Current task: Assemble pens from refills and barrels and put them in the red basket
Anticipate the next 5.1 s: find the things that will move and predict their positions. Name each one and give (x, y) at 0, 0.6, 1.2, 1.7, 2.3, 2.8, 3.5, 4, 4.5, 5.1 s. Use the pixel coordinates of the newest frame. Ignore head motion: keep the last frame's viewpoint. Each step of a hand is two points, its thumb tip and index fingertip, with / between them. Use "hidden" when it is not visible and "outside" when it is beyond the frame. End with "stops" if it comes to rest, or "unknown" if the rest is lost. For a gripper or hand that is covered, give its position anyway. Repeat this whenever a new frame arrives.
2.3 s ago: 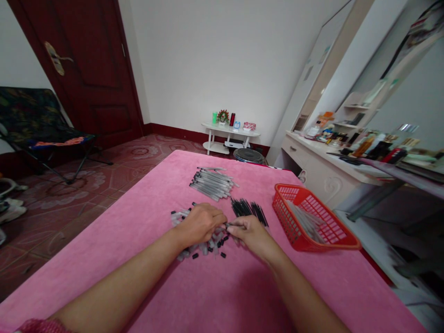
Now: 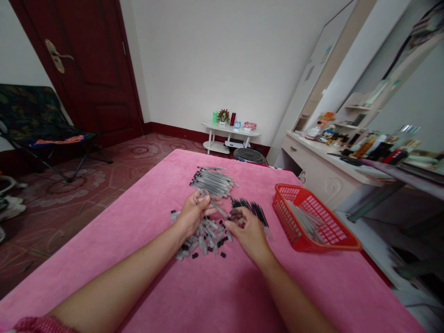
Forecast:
translucent pen barrel: (216, 206) (216, 209) (209, 202) (191, 187) (236, 201) hidden hidden hidden hidden hidden
translucent pen barrel: hidden hidden hidden hidden hidden hidden (226, 218) (209, 206) (216, 204) (217, 207)
black pen refill: hidden hidden (226, 221) (245, 219) hidden hidden hidden hidden hidden hidden
left hand: (214, 197)/(209, 196) (216, 198)/(213, 200) (208, 192)/(202, 195) (193, 181)/(190, 185) (221, 200)/(223, 197) (198, 201)/(208, 194) (217, 216)/(227, 215) (208, 207)/(207, 212) (210, 193)/(207, 191) (215, 198)/(210, 197)
right hand: (228, 221)/(229, 218) (228, 225)/(231, 227) (225, 229)/(229, 226) (253, 224)/(255, 231) (245, 216)/(241, 213) (287, 197)/(289, 193) (230, 223)/(229, 226) (237, 222)/(237, 229) (228, 219)/(224, 225) (229, 219)/(228, 228)

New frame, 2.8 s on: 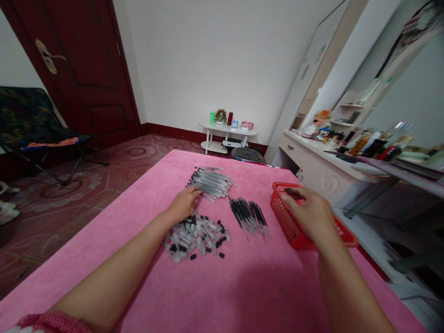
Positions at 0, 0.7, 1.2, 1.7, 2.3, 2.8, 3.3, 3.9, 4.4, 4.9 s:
translucent pen barrel: hidden (224, 218) (207, 206) (214, 204) (215, 207) (215, 208) (214, 208) (214, 208) (215, 209) (207, 202)
left hand: (196, 201)/(206, 194) (214, 216)/(225, 214) (206, 207)/(205, 213) (207, 193)/(205, 191) (213, 198)/(207, 197) (212, 198)/(207, 196) (213, 198)/(208, 197) (215, 198)/(211, 201) (217, 200)/(211, 201) (207, 193)/(203, 196)
right hand: (284, 195)/(286, 191) (228, 222)/(227, 226) (235, 222)/(235, 229) (226, 219)/(222, 225) (226, 219)/(226, 227) (227, 219)/(226, 222) (225, 222)/(226, 224) (225, 223)/(228, 226) (230, 224)/(233, 227) (235, 226)/(236, 226)

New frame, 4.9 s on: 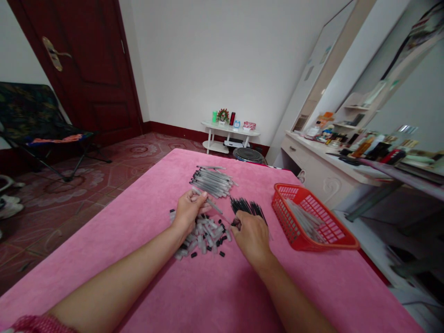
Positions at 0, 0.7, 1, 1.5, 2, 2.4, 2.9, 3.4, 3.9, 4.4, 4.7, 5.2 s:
translucent pen barrel: (209, 201) (198, 189) (216, 202) (268, 186) (298, 212) hidden hidden hidden hidden hidden hidden hidden
translucent pen barrel: hidden hidden hidden hidden hidden hidden hidden hidden (221, 213) (205, 206) (204, 199) (215, 207)
black pen refill: (226, 220) (236, 214) hidden hidden hidden hidden hidden hidden hidden hidden hidden hidden
pile of clear and black pen caps: (200, 236) (200, 236) (200, 236) (200, 236) (187, 228) (194, 234) stops
left hand: (209, 192)/(204, 195) (201, 184)/(197, 187) (217, 195)/(213, 195) (243, 239)/(243, 230) (229, 234)/(228, 234) (220, 209)/(223, 201) (207, 197)/(209, 186) (200, 204)/(204, 194) (213, 213)/(219, 212) (207, 205)/(203, 211) (199, 185)/(198, 186) (212, 198)/(208, 197)
right hand: (236, 225)/(237, 225) (247, 223)/(246, 227) (247, 216)/(249, 212) (272, 202)/(269, 203) (298, 201)/(301, 200) (279, 198)/(278, 197) (267, 201)/(265, 203) (257, 206)/(254, 209) (230, 223)/(229, 213) (232, 224)/(234, 231) (220, 230)/(218, 221) (226, 221)/(226, 224)

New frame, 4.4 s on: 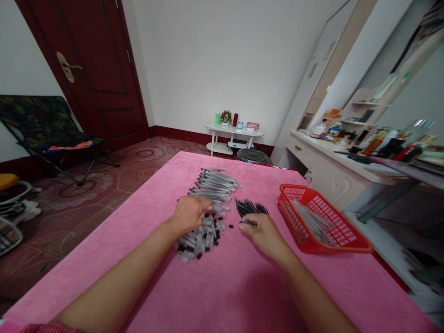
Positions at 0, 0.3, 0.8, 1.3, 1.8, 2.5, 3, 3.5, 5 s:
translucent pen barrel: (211, 209) (210, 202) (220, 210) (220, 210) (220, 210) (213, 205) (194, 193) (211, 201) hidden
black pen refill: hidden hidden hidden hidden hidden (228, 222) (253, 220) hidden hidden
left hand: (213, 208)/(209, 214) (204, 189)/(204, 189) (218, 201)/(213, 200) (217, 200)/(213, 200) (218, 201)/(214, 200) (213, 196)/(210, 199) (194, 185)/(193, 188) (212, 193)/(210, 196) (206, 211)/(209, 211)
right hand: (238, 227)/(240, 234) (226, 233)/(224, 224) (232, 224)/(232, 227) (234, 221)/(231, 228) (232, 223)/(232, 223) (228, 232)/(232, 226) (259, 225)/(262, 231) (263, 221)/(266, 216) (283, 204)/(284, 203)

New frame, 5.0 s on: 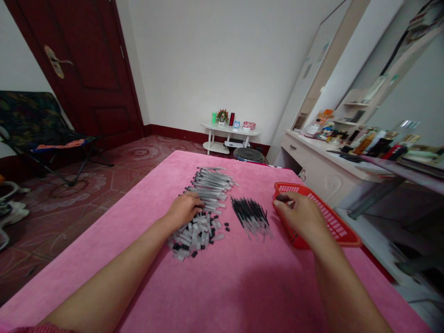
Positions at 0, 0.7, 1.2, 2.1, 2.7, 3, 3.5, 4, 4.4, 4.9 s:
translucent pen barrel: (202, 208) (221, 216) (222, 219) (216, 207) (216, 207) (216, 208) (216, 209) (215, 209) (215, 210) (206, 199)
left hand: (202, 209)/(205, 209) (214, 210)/(218, 211) (216, 217)/(221, 220) (212, 197)/(208, 195) (215, 199)/(209, 198) (215, 199)/(209, 198) (215, 199)/(209, 199) (215, 198)/(210, 199) (217, 199)/(211, 200) (208, 192)/(202, 194)
right hand: (277, 201)/(278, 200) (230, 223)/(230, 227) (229, 222)/(230, 232) (227, 217)/(224, 230) (228, 221)/(228, 220) (228, 220)/(228, 223) (228, 219)/(226, 225) (227, 222)/(227, 226) (228, 226)/(230, 227) (229, 228)/(230, 226)

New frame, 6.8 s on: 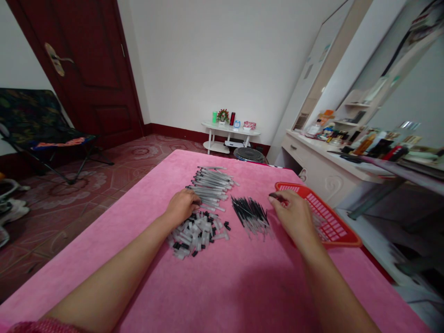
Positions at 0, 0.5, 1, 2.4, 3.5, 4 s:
translucent pen barrel: (201, 204) (221, 211) (223, 220) (217, 206) stops
left hand: (198, 206)/(201, 206) (213, 207)/(219, 207) (219, 218)/(223, 217) (215, 198)/(210, 197) stops
right hand: (272, 198)/(271, 196) (230, 218)/(229, 216) (227, 224)/(232, 235) (229, 217)/(228, 228) (228, 218)/(226, 224) (228, 222)/(228, 225)

